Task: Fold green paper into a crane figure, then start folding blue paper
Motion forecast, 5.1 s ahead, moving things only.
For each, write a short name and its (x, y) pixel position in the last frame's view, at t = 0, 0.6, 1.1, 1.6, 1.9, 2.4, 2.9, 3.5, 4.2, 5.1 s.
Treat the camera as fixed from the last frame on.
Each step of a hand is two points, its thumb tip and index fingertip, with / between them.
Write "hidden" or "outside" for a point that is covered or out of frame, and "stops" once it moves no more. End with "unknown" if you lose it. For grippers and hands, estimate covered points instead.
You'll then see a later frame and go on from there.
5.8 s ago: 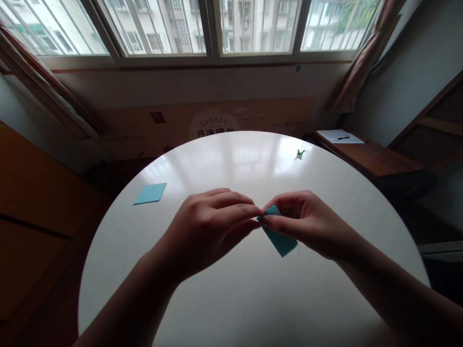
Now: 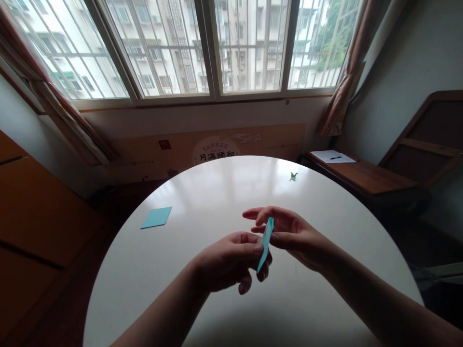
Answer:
folded blue paper: (265, 245) (266, 234) (268, 240) (268, 248) (267, 250) (268, 250) (268, 249) (270, 246) (265, 242) (262, 238)
left hand: (266, 248)/(266, 262) (262, 230)/(260, 233) (261, 232)/(261, 233) (251, 236)/(256, 231) (254, 238)/(259, 235) (253, 237)/(258, 236) (254, 237)/(259, 236) (251, 234)/(254, 231) (257, 239)/(257, 238) (256, 232)/(253, 232)
right hand: (268, 241)/(260, 229) (261, 228)/(262, 231) (262, 223)/(261, 229) (257, 234)/(257, 241) (256, 238)/(256, 241) (256, 241)/(258, 242) (256, 241)/(257, 240) (257, 235)/(259, 239) (257, 233)/(259, 232) (262, 224)/(262, 227)

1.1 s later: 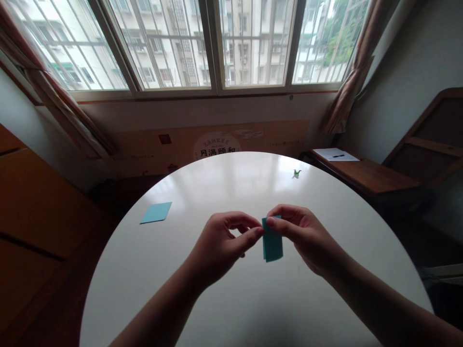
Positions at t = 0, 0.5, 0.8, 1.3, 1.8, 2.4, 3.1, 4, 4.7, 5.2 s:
folded blue paper: (272, 239) (272, 247) (272, 249) (272, 249) (273, 248) (275, 245) (269, 241) (266, 236) (267, 239) (246, 226)
left hand: (265, 230)/(264, 232) (254, 234)/(259, 229) (258, 237)/(263, 233) (256, 236)/(262, 234) (257, 236)/(263, 234) (254, 233)/(257, 230) (261, 237)/(260, 236) (259, 230)/(256, 230) (262, 231)/(259, 228) (243, 207)/(240, 213)
right hand: (267, 221)/(265, 228) (261, 233)/(260, 239) (260, 237)/(259, 239) (260, 240)/(261, 241) (259, 239)/(260, 239) (261, 234)/(262, 237) (261, 231)/(263, 231) (266, 222)/(266, 225) (260, 229)/(262, 231) (261, 233)/(263, 237)

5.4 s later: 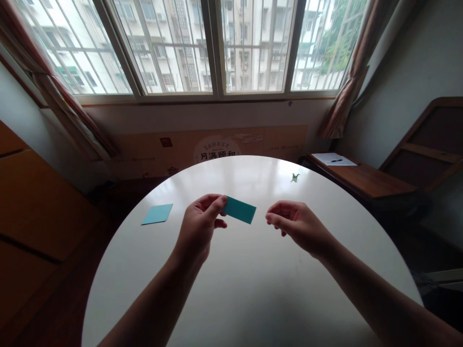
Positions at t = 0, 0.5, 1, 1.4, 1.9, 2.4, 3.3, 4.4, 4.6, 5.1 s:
folded blue paper: (239, 209) (255, 232) (261, 228) (268, 237) (271, 237) (270, 247) (270, 239) (268, 245) stops
left hand: (230, 196)/(227, 201) (256, 221)/(255, 219) (258, 224)/(256, 225) (267, 229)/(262, 238) (260, 224)/(260, 220) (257, 238)/(264, 229) (254, 233)/(255, 228) (255, 238)/(258, 235) stops
right hand: (264, 218)/(264, 223) (257, 237)/(254, 229) (261, 227)/(262, 229) (265, 226)/(264, 231) (263, 221)/(263, 229) (261, 234)/(258, 238) (259, 233)/(259, 238) (258, 241)/(258, 242) stops

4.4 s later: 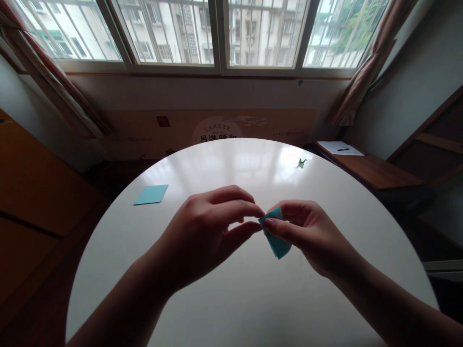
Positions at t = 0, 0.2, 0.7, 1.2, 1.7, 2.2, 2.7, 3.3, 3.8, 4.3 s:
left hand: (260, 225)/(264, 222) (261, 226)/(263, 223) (260, 224)/(266, 221) (258, 223)/(265, 220) (270, 221)/(270, 224) (257, 214)/(263, 209) (259, 219)/(267, 214) (260, 220)/(266, 216) (261, 215)/(262, 213) (266, 218)/(264, 222)
right hand: (263, 228)/(263, 229) (262, 227)/(262, 228) (263, 230)/(263, 228) (264, 227)/(263, 228) (267, 224)/(267, 224) (265, 222)/(267, 224) (265, 225)/(265, 226) (264, 227)/(264, 223) (264, 224)/(268, 224) (267, 216)/(268, 218)

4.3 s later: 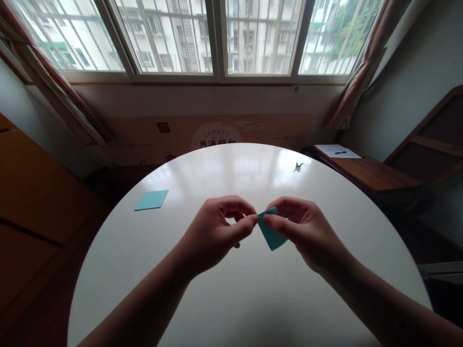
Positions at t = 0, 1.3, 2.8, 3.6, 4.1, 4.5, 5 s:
folded blue paper: (273, 228) (271, 230) (263, 239) (243, 200) (259, 212) (261, 223) (261, 225)
left hand: (261, 221)/(259, 225) (261, 219)/(260, 225) (261, 221)/(261, 228) (231, 187)/(226, 191) (252, 206)/(253, 213) (259, 210)/(258, 215) (259, 213)/(261, 219)
right hand: (261, 219)/(263, 221) (268, 208)/(266, 220) (258, 227)/(263, 233) (272, 208)/(264, 201) (258, 215)/(257, 216) (259, 221)/(259, 226) (262, 214)/(260, 218)

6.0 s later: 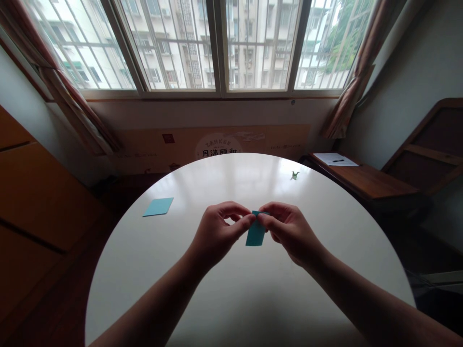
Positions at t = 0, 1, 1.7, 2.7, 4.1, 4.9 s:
folded blue paper: (257, 228) (254, 225) (251, 222) (245, 215) (239, 215) (226, 211)
left hand: (256, 218)/(255, 221) (253, 215)/(252, 217) (251, 209)/(248, 213) (244, 204)/(240, 208) (234, 204)/(234, 208) (224, 199)/(218, 195)
right hand: (256, 216)/(256, 221) (259, 210)/(260, 216) (255, 212)/(256, 218) (248, 221)/(249, 227) (251, 230)/(246, 197) (269, 190)/(263, 189)

